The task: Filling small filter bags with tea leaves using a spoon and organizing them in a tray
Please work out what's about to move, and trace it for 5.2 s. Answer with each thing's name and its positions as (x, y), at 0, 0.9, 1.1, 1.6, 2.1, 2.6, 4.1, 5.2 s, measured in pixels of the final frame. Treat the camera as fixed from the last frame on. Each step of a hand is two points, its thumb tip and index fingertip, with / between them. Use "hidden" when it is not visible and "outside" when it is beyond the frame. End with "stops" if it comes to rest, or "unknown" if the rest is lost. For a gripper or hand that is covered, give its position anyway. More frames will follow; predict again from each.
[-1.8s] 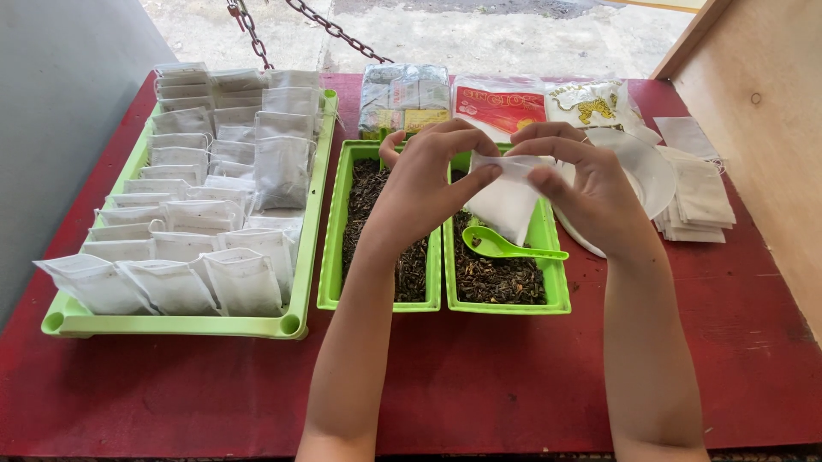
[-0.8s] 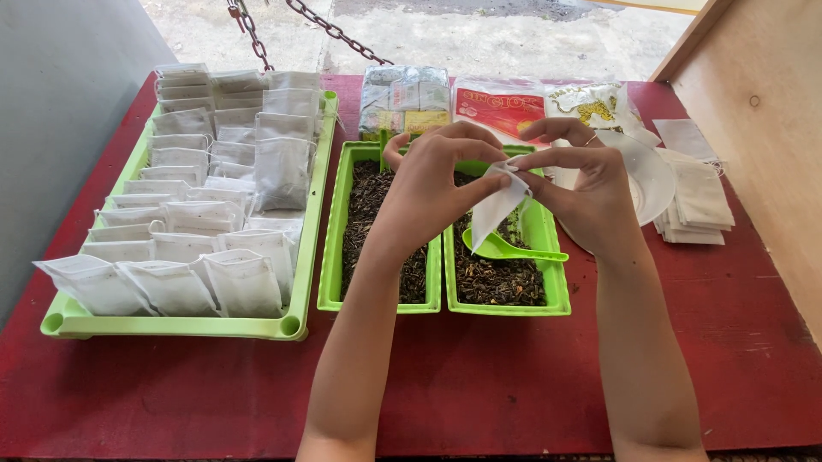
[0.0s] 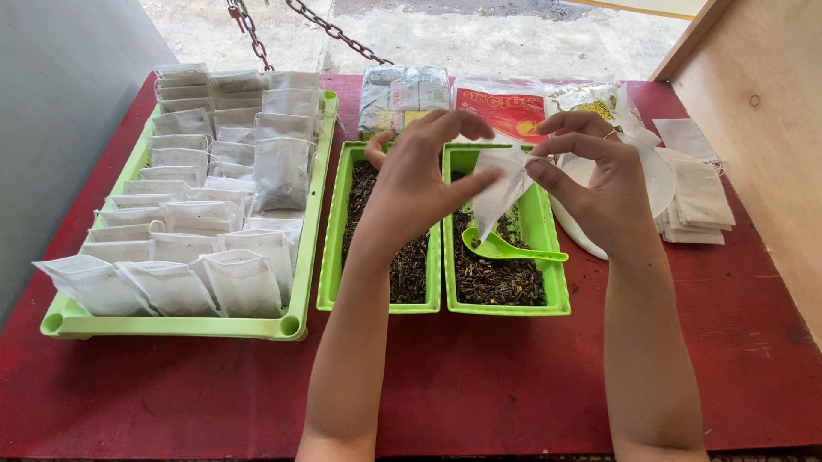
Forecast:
white filter bag with tea leaves: (502, 186) (479, 168) (482, 169) (486, 172) (488, 174) (486, 176) (458, 187) (456, 143)
green plastic spoon: (503, 248) (503, 248) (498, 247) (495, 232) hidden hidden (551, 171) (526, 188)
left hand: (503, 178)/(494, 138) (452, 199)/(445, 166) (457, 201)/(448, 167) (465, 205)/(455, 180) (465, 205)/(452, 184) (463, 206)/(452, 182) (432, 211)/(421, 199) (454, 183)/(430, 186)
right hand: (526, 166)/(534, 155) (527, 252)/(526, 239) (527, 262)/(537, 255) (531, 230)/(536, 229) (541, 180)/(542, 179) (541, 188)/(528, 181) (612, 134)/(613, 139) (562, 159)/(578, 151)

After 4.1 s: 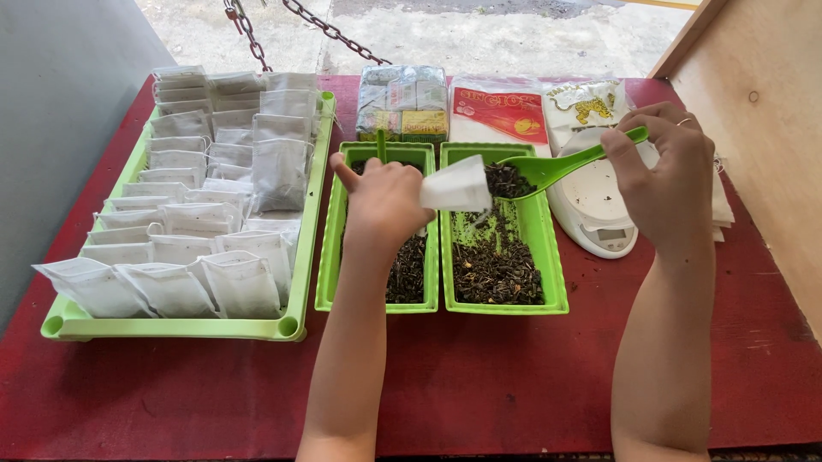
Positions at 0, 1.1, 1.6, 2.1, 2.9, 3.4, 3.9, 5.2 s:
white filter bag with tea leaves: (455, 187) (452, 143) (460, 144) (492, 151) (513, 163) (493, 140) (508, 137) (505, 140)
green plastic spoon: (546, 171) (523, 188) (492, 230) stops
left hand: (429, 211)/(418, 199) (451, 183)/(427, 186) (452, 183)/(432, 170) (482, 192)/(459, 170) (499, 203)/(479, 155) (496, 197)/(485, 185) (497, 181)/(482, 175) (490, 191)/(479, 171)
right hand: (608, 133)/(609, 138) (558, 158)/(575, 150) (535, 211)/(545, 216) (519, 169)/(526, 155) (552, 132)/(562, 132) (512, 194)/(512, 161) (504, 194)/(508, 167) (501, 193)/(504, 185)

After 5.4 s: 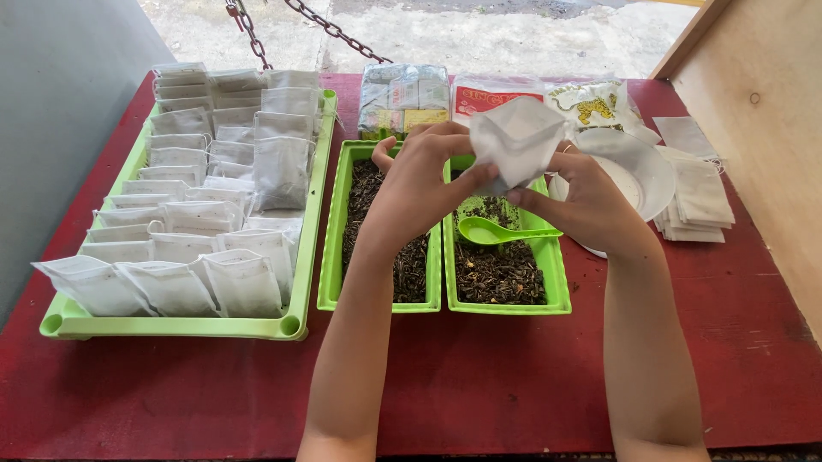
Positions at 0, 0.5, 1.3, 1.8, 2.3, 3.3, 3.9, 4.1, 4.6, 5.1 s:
white filter bag with tea leaves: (516, 144) (533, 151) (543, 175) (522, 170) (517, 186) (493, 178) (502, 194) (502, 192) (500, 185) (504, 180)
left hand: (498, 168)/(492, 163) (519, 214)/(502, 189) (522, 197)/(511, 166) (507, 177)/(507, 168) (509, 177)/(510, 154) (510, 180)/(489, 139) (503, 171)/(492, 160) (489, 166)/(484, 161) (488, 164)/(485, 151) (501, 229)/(492, 188)
right hand: (507, 198)/(507, 182) (514, 164)/(515, 143) (514, 178)/(517, 168) (519, 173)/(517, 163) (514, 178)/(520, 162) (520, 168)/(523, 157) (510, 176)/(530, 166) (523, 172)/(546, 164) (528, 165)/(537, 153) (542, 167)/(548, 153)

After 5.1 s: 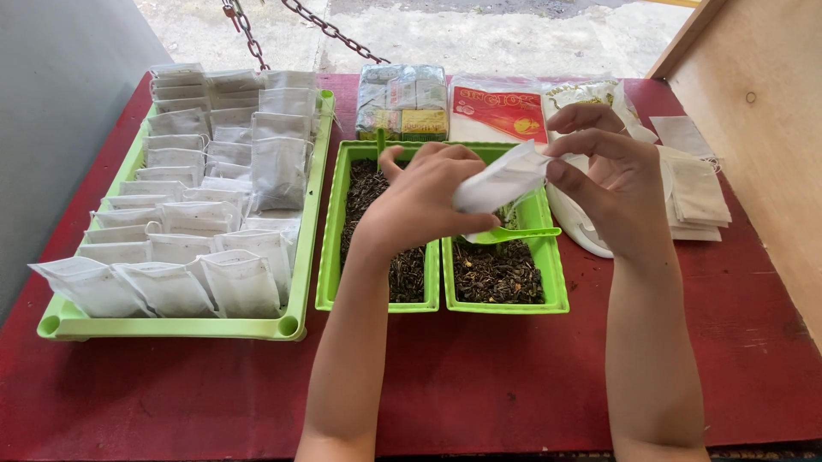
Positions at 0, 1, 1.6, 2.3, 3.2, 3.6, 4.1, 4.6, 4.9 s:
white filter bag with tea leaves: (501, 180) (480, 179) (477, 179) (467, 183) (472, 183) (450, 164) (456, 161) (495, 161) (496, 158)
green plastic spoon: (505, 235) (488, 221) (494, 237) (524, 220) (533, 143) (551, 150) (494, 235) stops
left hand: (498, 228)/(490, 187) (452, 210)/(442, 192) (451, 210)/(438, 193) (439, 211)/(430, 208) (468, 217)/(439, 223) (445, 194)/(416, 211) (449, 196)/(425, 184) (510, 215)/(476, 188) (488, 170)/(477, 153)
right hand: (539, 166)/(545, 152) (523, 195)/(527, 188) (524, 223)/(520, 221) (562, 183)/(562, 194) (594, 141)/(584, 136) (627, 126)/(626, 131) (540, 211)/(539, 216) (500, 181)/(519, 177) (531, 158)/(535, 154)

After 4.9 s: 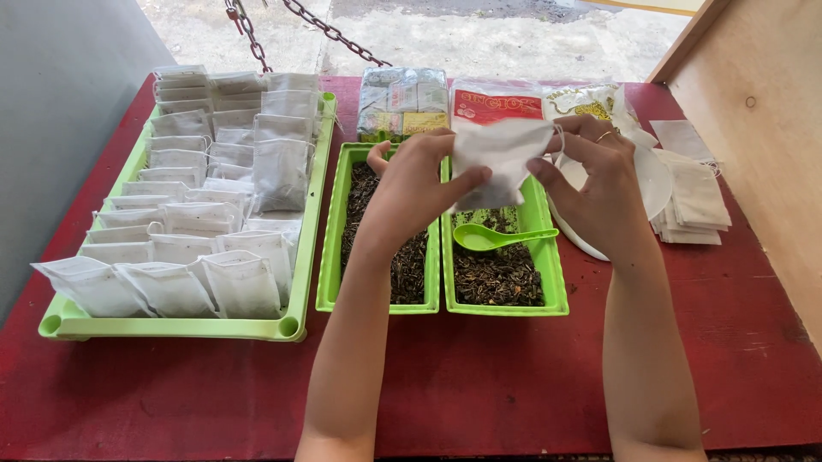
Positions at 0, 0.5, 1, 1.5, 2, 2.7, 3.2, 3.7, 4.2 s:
white filter bag with tea leaves: (497, 160) (512, 141) (518, 144) (514, 148) (504, 138) (493, 145) (500, 164) (522, 158) (623, 147)
left hand: (489, 172)/(478, 155) (501, 195)/(478, 165) (501, 195)/(494, 174) (495, 190)/(487, 179) (505, 182)/(485, 176) (481, 196)/(473, 178) (491, 169)/(483, 159) (495, 145)/(493, 142) (599, 131)/(597, 131)
right hand: (532, 161)/(535, 156) (510, 162)/(517, 165) (513, 166)/(518, 162) (507, 162)/(505, 142) (511, 167)/(502, 148) (492, 183)/(491, 150) (505, 177)/(509, 162) (546, 153)/(556, 146) (658, 145)/(669, 142)

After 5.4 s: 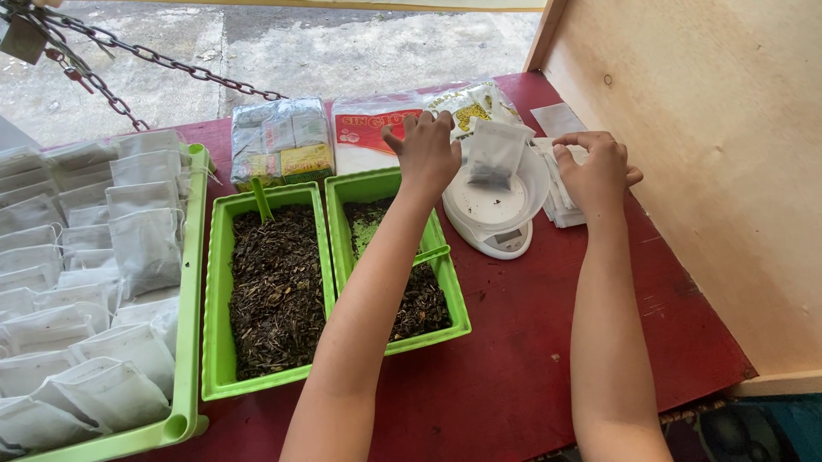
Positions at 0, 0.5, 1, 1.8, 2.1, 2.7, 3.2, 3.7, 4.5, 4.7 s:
white filter bag with tea leaves: (496, 154) (501, 153) (500, 164) (250, 156) (111, 240) (138, 278) stops
empty white filter bag: hidden hidden hidden hidden hidden hidden hidden (559, 178) (581, 180) (574, 177)
left hand: (455, 144)/(449, 132) (487, 148)/(474, 133) (483, 142)/(482, 139) (202, 130)/(199, 129) (42, 228)/(40, 228) (88, 248)/(85, 222) (302, 197)/(302, 194) (525, 184)/(522, 174) (570, 219)/(569, 197) (565, 200)/(556, 185)
right hand: (558, 150)/(557, 144) (530, 142)/(534, 128) (524, 143)/(527, 139) (270, 127)/(272, 123) (146, 215)/(140, 208) (168, 247)/(153, 220) (344, 192)/(336, 185) (555, 168)/(552, 163) (594, 190)/(604, 182) (590, 167)/(594, 162)

